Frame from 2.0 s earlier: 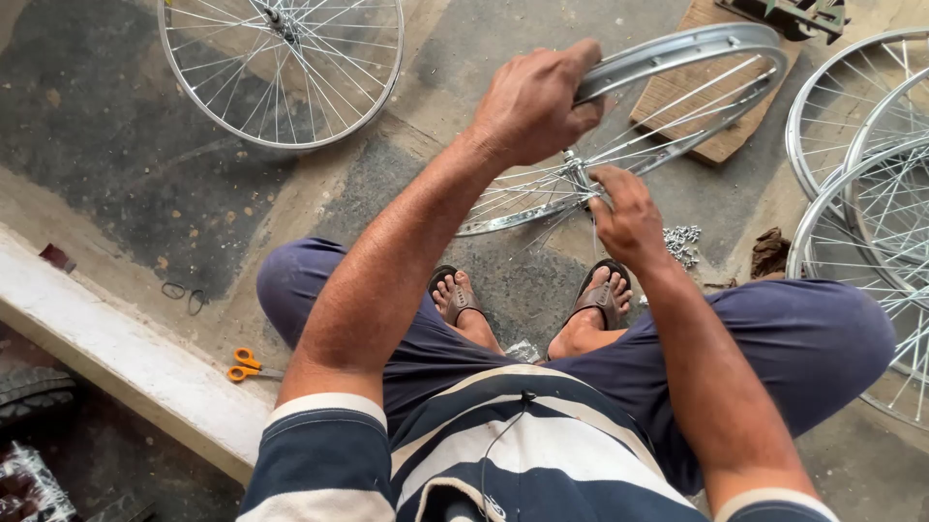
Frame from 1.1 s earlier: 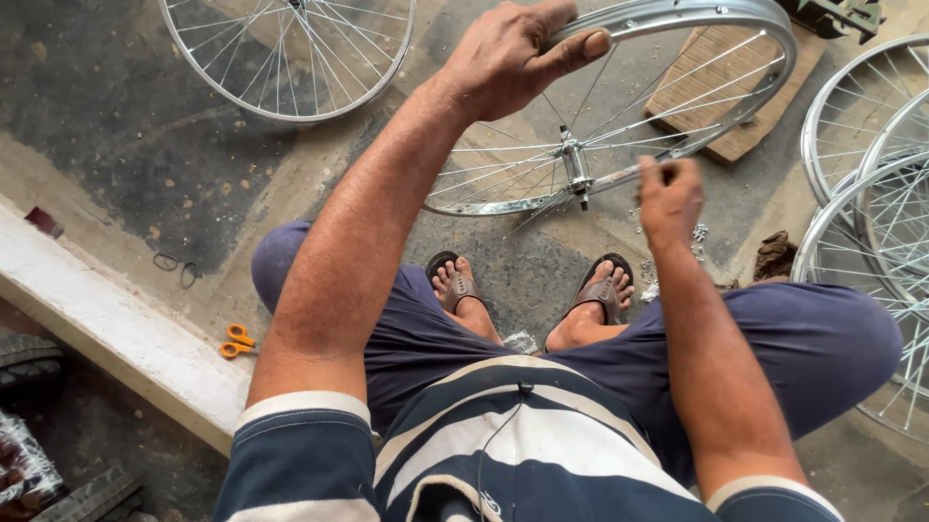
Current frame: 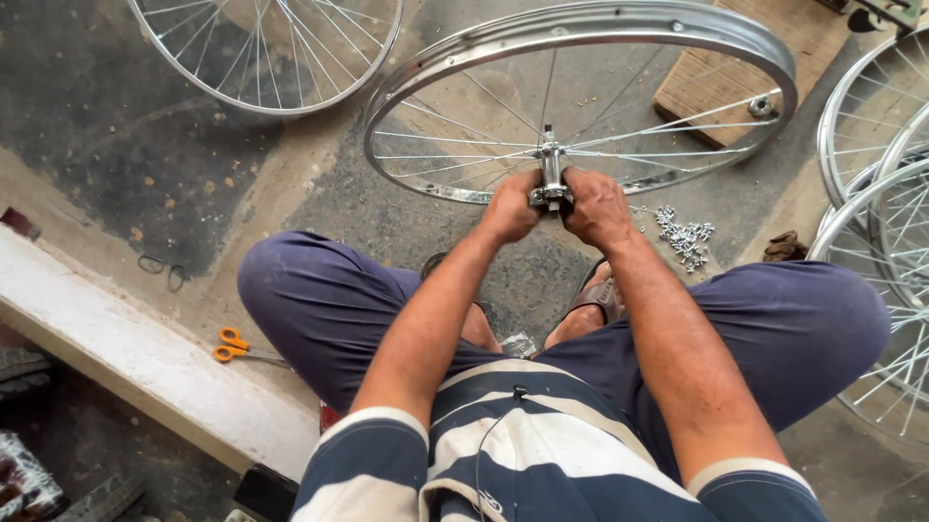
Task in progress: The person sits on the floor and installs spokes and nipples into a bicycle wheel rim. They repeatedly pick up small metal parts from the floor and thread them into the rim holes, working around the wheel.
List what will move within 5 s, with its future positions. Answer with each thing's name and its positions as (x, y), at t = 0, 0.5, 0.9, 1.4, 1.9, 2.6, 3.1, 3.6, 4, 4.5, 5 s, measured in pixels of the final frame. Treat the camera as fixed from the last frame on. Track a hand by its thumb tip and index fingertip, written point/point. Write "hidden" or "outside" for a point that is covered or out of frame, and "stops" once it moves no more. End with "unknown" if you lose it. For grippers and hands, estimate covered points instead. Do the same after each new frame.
partly laced silver bicycle wheel: (552, 148) (499, 135) (505, 142) (505, 128) (518, 117) (527, 120) (534, 123) stops
left hand: (549, 206)/(548, 181) (499, 165)/(491, 153) (495, 150)/(498, 147) (500, 112)/(500, 118) (538, 168)/(501, 146) (525, 162)/(517, 159) (517, 154)/(515, 155) (524, 155)/(519, 153) (521, 160)/(518, 155) (534, 164)/(525, 152) (529, 171)/(523, 158)
right hand: (567, 197)/(568, 188) (575, 184)/(578, 179) (588, 209)/(596, 209) (549, 237)/(559, 240) (556, 195)/(566, 199) (529, 153)/(532, 146) (540, 156)/(544, 156) (556, 145)/(564, 141) (543, 177)/(541, 178) (535, 180)/(534, 180) (534, 185)/(542, 186)

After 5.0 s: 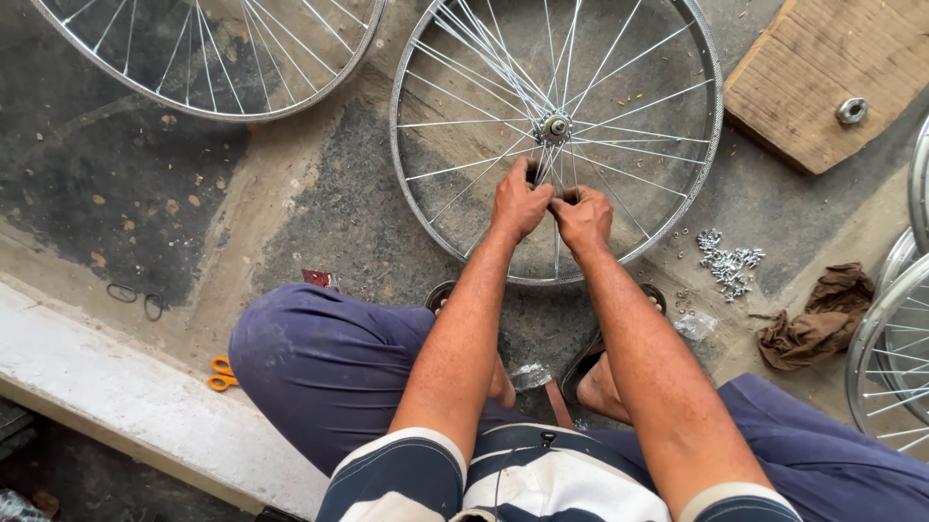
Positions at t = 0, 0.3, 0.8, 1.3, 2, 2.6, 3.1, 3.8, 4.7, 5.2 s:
partly laced silver bicycle wheel: (555, 128) (545, 130) (549, 132) (552, 126) (518, 122) (518, 123) (515, 129) (513, 156) stops
left hand: (546, 187)/(538, 168) (548, 191)/(545, 173) (550, 192)/(556, 180) (524, 195)/(509, 170) (579, 200)/(565, 202) (579, 205)/(556, 202) (593, 242)/(574, 234) (585, 272)/(571, 265) (590, 272)/(580, 264) (592, 269)/(582, 262)
right hand: (550, 201)/(559, 200) (561, 202)/(572, 199) (550, 209)/(562, 202) (601, 226)/(601, 221) (632, 252)/(643, 224) (631, 253)/(634, 240) (624, 254)/(623, 246) (664, 315)/(670, 309) (661, 307)/(667, 305) (698, 256)/(705, 247)

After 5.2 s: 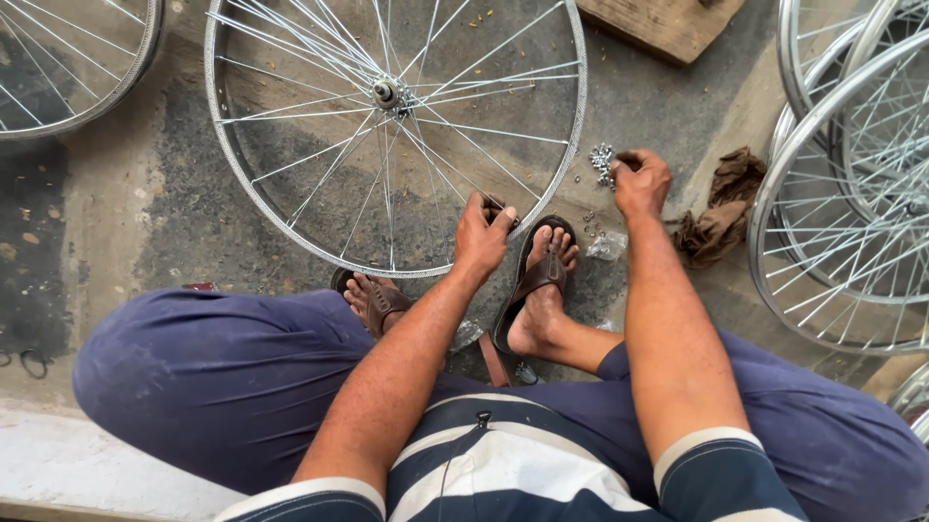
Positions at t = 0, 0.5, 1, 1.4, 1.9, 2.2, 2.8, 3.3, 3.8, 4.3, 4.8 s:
partly laced silver bicycle wheel: (392, 96) (393, 92) (393, 90) (405, 77) (407, 76) (406, 78) (409, 73) (439, 121) (453, 115) (450, 114) (423, 121)
left hand: (511, 210)/(501, 204) (514, 206)/(503, 201) (519, 199)/(506, 195) (533, 188)/(522, 185) (534, 186)/(518, 180) (531, 189)/(518, 185) (535, 189)/(520, 182) (548, 219)/(526, 202) (564, 220)/(541, 202) (558, 221)/(536, 203) (532, 232)/(505, 216)
right hand: (615, 164)/(621, 154) (631, 140)/(625, 151) (613, 145)/(614, 142) (575, 211)/(574, 200) (550, 211)/(574, 198) (546, 213)/(568, 204) (551, 210)/(558, 197) (548, 239)/(553, 223) (562, 242)/(566, 222) (559, 242)/(562, 224) (663, 214)/(679, 208)

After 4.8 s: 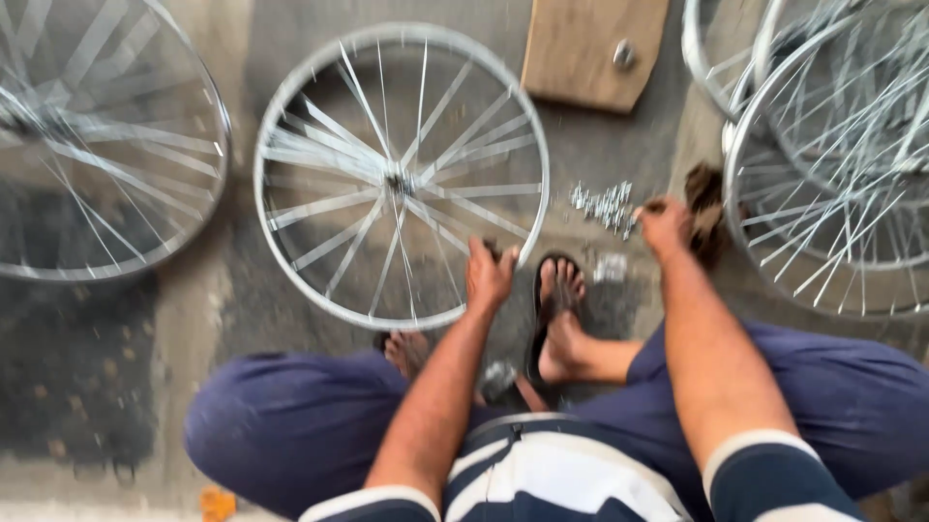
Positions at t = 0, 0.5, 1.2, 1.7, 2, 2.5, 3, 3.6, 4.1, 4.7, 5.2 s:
partly laced silver bicycle wheel: (398, 178) (390, 180) (387, 174) (388, 176) (391, 173) (394, 160) (394, 162) (400, 138) (398, 140) (397, 144) (393, 159)
left hand: (513, 251)/(487, 242) (512, 252)/(488, 243) (515, 245)/(487, 238) (505, 231)/(487, 247) (517, 233)/(510, 242) (532, 234)/(534, 224) (532, 235)/(533, 225) (489, 213)/(462, 205) (503, 214)/(479, 211) (514, 233)/(500, 226) (523, 211)/(507, 209)
right hand: (633, 211)/(646, 202) (624, 228)/(624, 213) (600, 249)/(600, 242) (595, 253)/(590, 249) (580, 239)/(580, 236) (538, 242)/(537, 231) (536, 233)/(535, 229) (558, 202)/(559, 187) (557, 192)/(562, 180) (563, 183)/(567, 173) (544, 229)/(558, 219)

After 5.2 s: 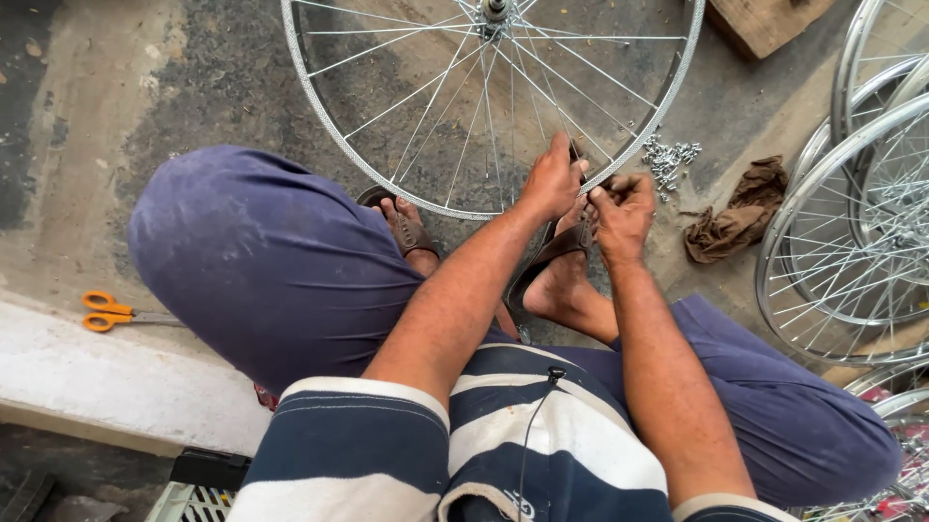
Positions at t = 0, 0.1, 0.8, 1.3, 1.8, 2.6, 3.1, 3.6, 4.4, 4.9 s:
partly laced silver bicycle wheel: (492, 16) (492, 15) (495, 17) (499, 13) (502, 8) (499, 15) (514, 21) (515, 23) (515, 26) (510, 19)
left hand: (585, 162)/(568, 150) (586, 162)/(569, 150) (586, 160)/(575, 149) (590, 158)/(576, 149) (591, 159)/(580, 151) (593, 171)/(579, 152) (598, 184)/(582, 160) (598, 185)/(581, 162) (596, 184)/(580, 160) (591, 174)/(577, 151)
right hand: (594, 192)/(616, 190) (591, 191)/(612, 189) (595, 189)/(618, 191) (598, 190)/(622, 194) (599, 187)/(623, 189) (592, 193)/(604, 185) (682, 212)/(690, 213) (632, 232)/(636, 223) (679, 219)/(685, 213) (675, 188)/(681, 188)

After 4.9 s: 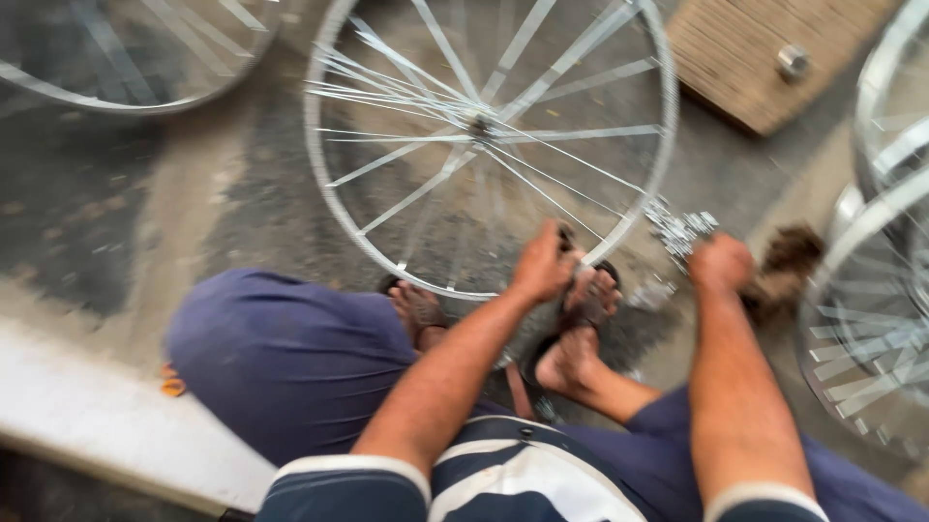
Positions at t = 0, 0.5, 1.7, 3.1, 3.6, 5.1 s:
partly laced silver bicycle wheel: (482, 128) (489, 122) (476, 173) (490, 128) stops
left hand: (582, 252)/(567, 230) (586, 247)/(567, 227) (493, 224)/(503, 224) (497, 197)/(486, 189) (550, 239)/(520, 226) (585, 230)/(567, 224)
right hand: (700, 242)/(707, 241) (665, 228)/(670, 224) (623, 254)/(626, 244) (627, 218)/(624, 211) (628, 213)/(620, 207) (596, 252)/(612, 252)

